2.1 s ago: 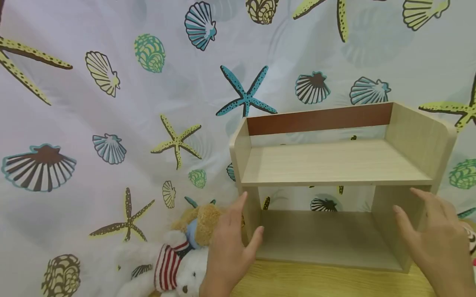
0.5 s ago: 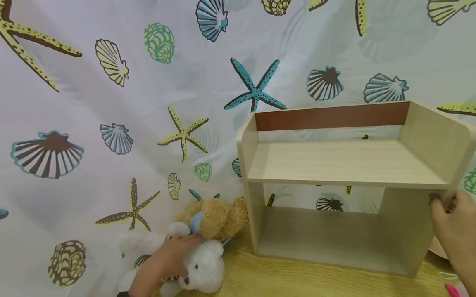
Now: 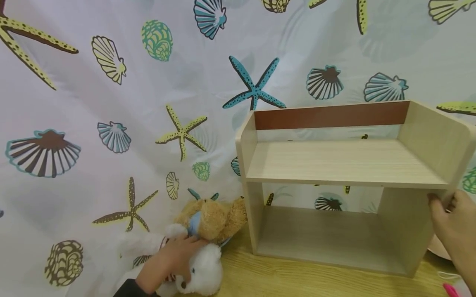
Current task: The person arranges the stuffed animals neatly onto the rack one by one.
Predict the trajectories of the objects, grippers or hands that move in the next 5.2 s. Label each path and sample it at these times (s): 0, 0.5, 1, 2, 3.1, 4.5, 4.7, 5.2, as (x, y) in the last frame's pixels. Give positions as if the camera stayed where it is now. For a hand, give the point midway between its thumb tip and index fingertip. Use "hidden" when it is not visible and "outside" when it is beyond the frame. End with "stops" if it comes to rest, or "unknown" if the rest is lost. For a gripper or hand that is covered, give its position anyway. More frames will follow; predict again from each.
white teddy bear in striped shirt: (174, 264) (170, 263) (164, 262) (188, 279) (236, 268) (284, 248) (289, 245) (292, 233)
left hand: (204, 256) (204, 261) (205, 267) (213, 258) (237, 225) (274, 203) (277, 203) (283, 196)

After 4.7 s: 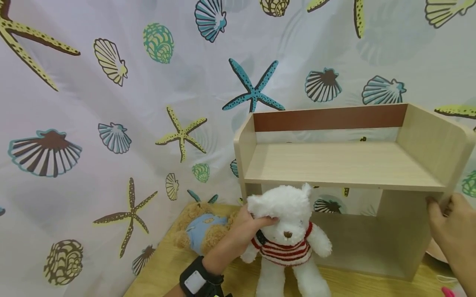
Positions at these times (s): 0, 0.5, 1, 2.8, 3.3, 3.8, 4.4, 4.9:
white teddy bear in striped shirt: (286, 246) (289, 234) (291, 230) (291, 211) stops
left hand: (276, 204) (281, 198) (285, 195) (278, 169) unknown

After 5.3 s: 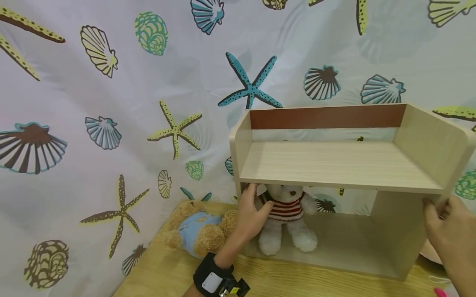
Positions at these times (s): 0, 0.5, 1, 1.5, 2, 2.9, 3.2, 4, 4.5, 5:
brown teddy bear in blue shirt: (199, 230) (199, 230) (199, 230) (199, 230) (199, 230) (200, 230) (201, 230) (201, 231) (202, 232) (209, 238)
left hand: (268, 186) (255, 196) (222, 197) (210, 201) (189, 205) (187, 229) (191, 228) (191, 221) (187, 224) (194, 221)

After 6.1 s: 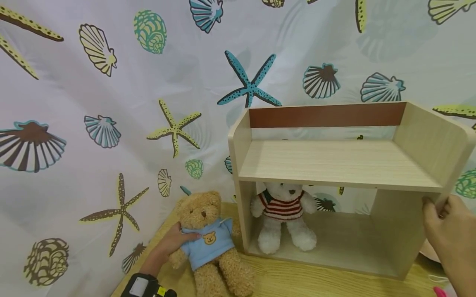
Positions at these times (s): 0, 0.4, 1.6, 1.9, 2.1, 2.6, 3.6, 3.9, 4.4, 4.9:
brown teddy bear in blue shirt: (208, 243) (206, 244) (207, 249) (212, 251) (217, 253) (242, 259) (287, 256) (301, 255) (323, 258) (340, 254)
left hand: (195, 223) (194, 224) (197, 225) (198, 236) (196, 238) (219, 239) (265, 231) (281, 227) (301, 226) (316, 222)

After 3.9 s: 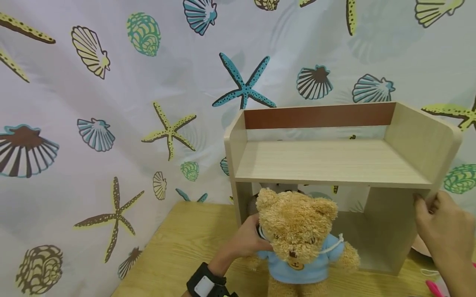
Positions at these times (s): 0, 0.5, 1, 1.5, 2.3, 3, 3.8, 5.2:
brown teddy bear in blue shirt: (298, 254) (320, 255) (336, 252) (346, 247) (349, 242) (349, 237) (346, 230) (345, 219)
left hand: (277, 227) (297, 225) (311, 221) (320, 219) (328, 217) (329, 211) (327, 203) (333, 190)

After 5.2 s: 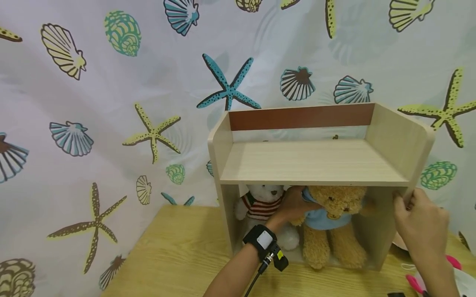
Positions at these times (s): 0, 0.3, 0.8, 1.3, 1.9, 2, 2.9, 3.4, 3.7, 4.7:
brown teddy bear in blue shirt: (329, 218) (329, 216) (328, 212) (326, 208) (325, 208) stops
left hand: (318, 189) (318, 187) (317, 182) (317, 180) (319, 180) (319, 180) (314, 183) (309, 185) (308, 190) (291, 202)

